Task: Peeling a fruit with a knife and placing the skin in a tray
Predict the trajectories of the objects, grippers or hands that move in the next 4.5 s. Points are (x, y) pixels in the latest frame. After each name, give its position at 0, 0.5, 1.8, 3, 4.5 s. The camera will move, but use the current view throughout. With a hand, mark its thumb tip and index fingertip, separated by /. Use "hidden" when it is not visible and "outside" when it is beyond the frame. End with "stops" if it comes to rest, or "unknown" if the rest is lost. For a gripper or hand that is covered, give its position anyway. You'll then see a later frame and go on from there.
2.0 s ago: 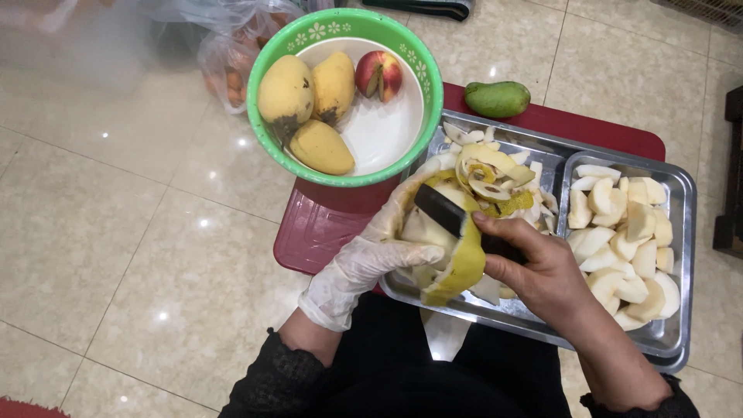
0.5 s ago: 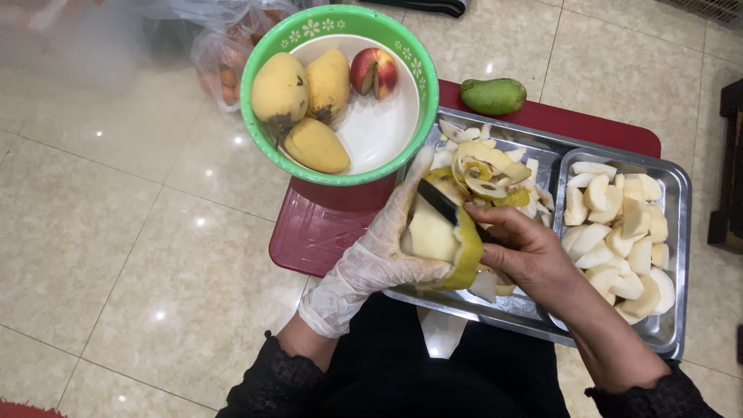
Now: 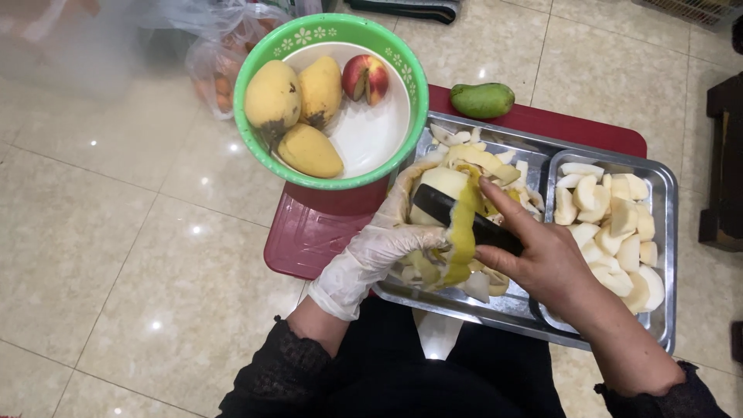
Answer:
large yellow-green pear: (441, 209) (440, 213) (432, 217) (425, 222) (425, 224)
left hand: (460, 242)/(440, 162) (456, 245)/(429, 165) (460, 246)/(440, 164) (451, 252)/(433, 159) (442, 259)/(432, 170)
right hand: (476, 250)/(485, 174) (467, 240)/(473, 180) (468, 254)/(468, 214) (464, 257)/(464, 207) (463, 249)/(464, 205)

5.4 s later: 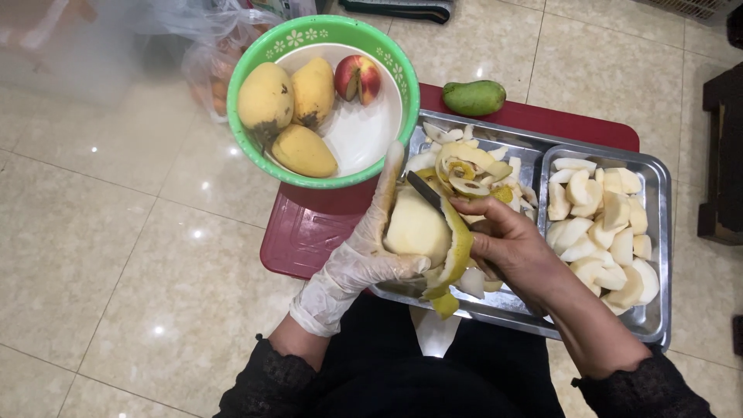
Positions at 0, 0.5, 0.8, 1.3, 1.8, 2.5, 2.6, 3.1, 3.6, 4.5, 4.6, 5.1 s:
large yellow-green pear: (418, 224) (438, 172) (439, 169) (434, 180) (441, 179) (426, 179) (409, 174) (366, 184) (398, 203) (410, 223) (411, 224) (420, 224)
dark-bladed knife with wooden handle: (457, 218) (474, 185) (476, 182) (483, 179) (492, 188) (519, 198) (525, 177) (562, 209) (571, 232) (471, 246) (472, 248) (460, 231)
left hand: (437, 287)/(408, 153) (440, 204)/(448, 121) (448, 203)/(447, 117) (443, 212)/(428, 130) (443, 217)/(432, 130) (416, 184)/(407, 134) (400, 177)/(383, 137) (329, 176)/(372, 159) (383, 217)/(391, 170) (417, 264)/(397, 173) (417, 265)/(401, 181) (446, 277)/(413, 179)
right hand: (460, 239)/(453, 206) (478, 221)/(485, 145) (483, 216)/(484, 151) (487, 204)/(473, 153) (488, 193)/(477, 159) (500, 162)/(497, 140) (512, 154)/(515, 135) (543, 221)/(543, 182) (562, 218)/(552, 145) (471, 269)/(462, 207) (470, 271)/(462, 210) (460, 258)/(454, 204)

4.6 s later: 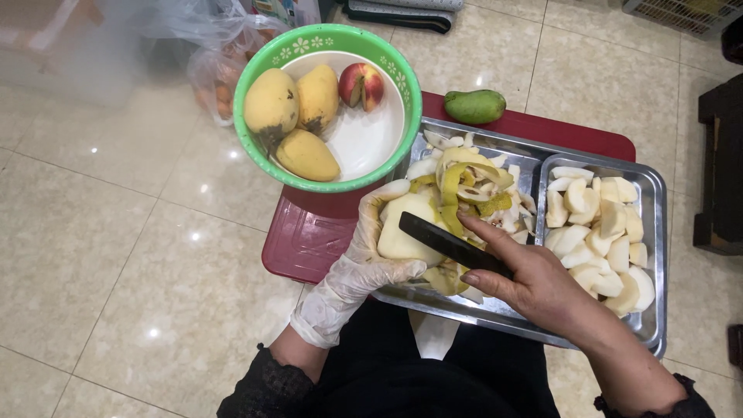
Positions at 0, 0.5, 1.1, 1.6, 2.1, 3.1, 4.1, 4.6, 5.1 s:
large yellow-green pear: (411, 229) (420, 229) (420, 236) (418, 246) (422, 246) (417, 229) (420, 220) (413, 224) (408, 230)
dark-bladed knife with wooden handle: (470, 253) (459, 236) (454, 253) (450, 250) (452, 246) (453, 233) (465, 246) (456, 235) (454, 234)
left hand: (417, 268)/(402, 187) (445, 281)/(414, 185) (438, 254)/(421, 187) (437, 264)/(432, 194) (432, 285)/(422, 174) (441, 278)/(412, 185) (431, 255)/(416, 173) (424, 257)/(402, 179) (434, 286)/(404, 182)
right hand: (469, 276)/(461, 216) (459, 263)/(454, 210) (455, 280)/(450, 223) (453, 274)/(451, 207) (458, 280)/(450, 230) (452, 261)/(455, 200) (467, 274)/(471, 205) (461, 263)/(457, 217) (455, 256)/(452, 203)

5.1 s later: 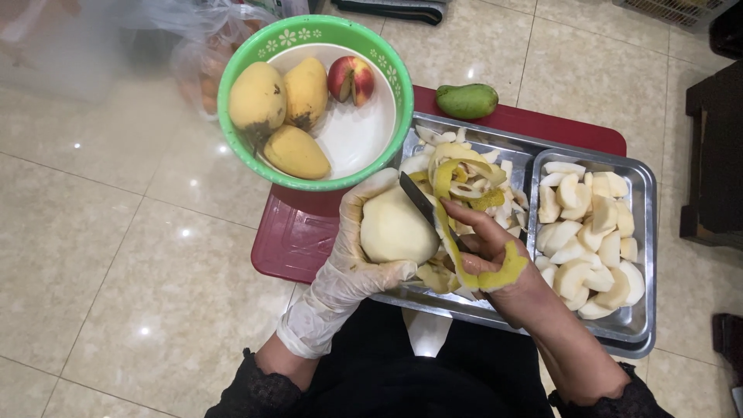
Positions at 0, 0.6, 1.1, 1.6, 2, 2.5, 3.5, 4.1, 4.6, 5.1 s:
large yellow-green pear: (399, 226) (407, 230) (404, 225) (409, 225) (408, 216) (407, 213) (395, 223) (409, 230) (409, 233) (400, 226)
dark-bladed knife with wooden handle: (447, 230) (447, 245) (454, 232) (457, 236) (459, 238) (453, 221) (553, 218) (470, 263) (457, 253) (444, 239)
left hand: (427, 284)/(395, 177) (423, 261)/(407, 186) (428, 253)/(405, 169) (421, 240)/(415, 172) (418, 243)/(406, 172) (438, 246)/(402, 165) (364, 209)/(389, 188) (379, 203)/(421, 203) (383, 210)/(417, 205) (395, 226)/(382, 186)
right hand: (448, 252)/(444, 198) (451, 273)/(457, 199) (454, 267)/(454, 207) (460, 266)/(452, 214) (460, 265)/(455, 202) (452, 241)/(451, 208) (538, 226)/(542, 192) (468, 286)/(463, 220) (450, 274)/(453, 205) (433, 253)/(435, 197)

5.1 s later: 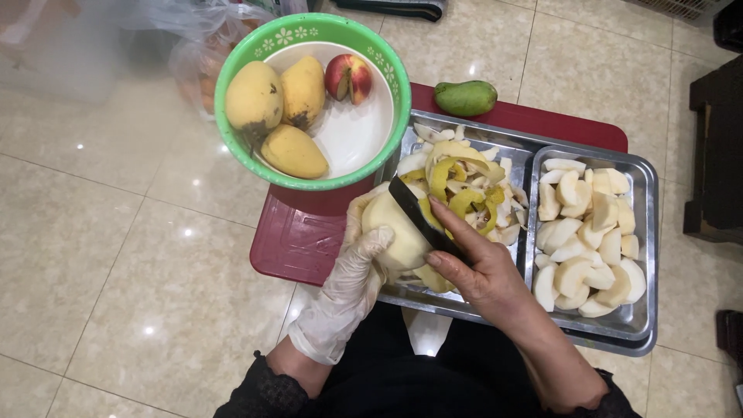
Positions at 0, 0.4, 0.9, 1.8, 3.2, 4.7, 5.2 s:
large yellow-green pear: (398, 229) (394, 223) (400, 224) (387, 227) (387, 232) (412, 242) (409, 245)
dark-bladed knife with wooden handle: (442, 242) (442, 247) (451, 253) (490, 239) (493, 232) (444, 277) (452, 272)
left hand: (393, 229)/(380, 188) (398, 250)/(368, 177) (410, 278)/(381, 179) (348, 204)/(378, 196) (362, 216)/(381, 189) (431, 287)/(386, 200) (440, 280)/(388, 215)
right hand: (432, 256)/(433, 198) (436, 259)/(430, 204) (447, 254)/(434, 203) (485, 231)/(486, 181) (491, 225)/(481, 191) (437, 288)/(438, 229) (453, 271)/(441, 240)

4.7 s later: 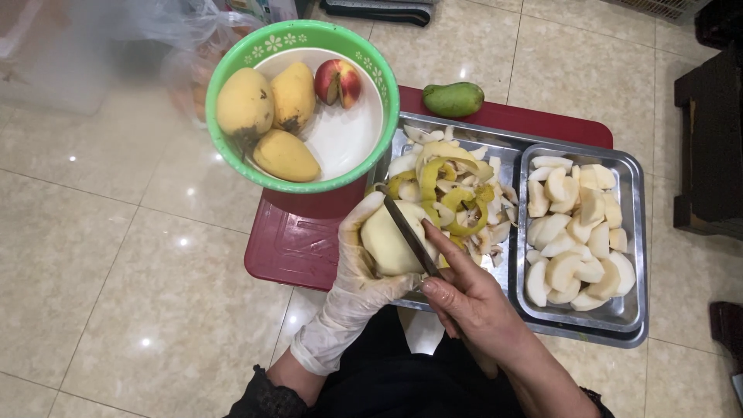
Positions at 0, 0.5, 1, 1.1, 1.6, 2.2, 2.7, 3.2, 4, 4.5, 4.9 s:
large yellow-green pear: (398, 238) (395, 241) (383, 243) (384, 242) (392, 241) (415, 244) (406, 241) (418, 242) stops
dark-bladed knife with wooden handle: (432, 272) (440, 267) (491, 240) (494, 234) (459, 266) (469, 266) (454, 279) (449, 282) (442, 284) (434, 281) (432, 283)
left hand: (418, 280)/(373, 198) (427, 274)/(373, 212) (367, 258)/(361, 196) (363, 252)/(366, 202) (373, 240)/(373, 214) (384, 234)/(394, 222) (386, 221)/(400, 211) (387, 218)/(414, 213) (420, 257)/(414, 212) (427, 262)/(415, 201) (425, 260)/(411, 207)
right hand: (425, 282)/(425, 225) (440, 266)/(429, 236) (493, 232)/(485, 197) (495, 225)/(487, 195) (470, 265)/(442, 250) (479, 251)/(469, 299) (463, 284)/(453, 226) (454, 286)/(453, 229) (445, 283)/(449, 231) (434, 288)/(453, 227) (433, 290)/(446, 232)

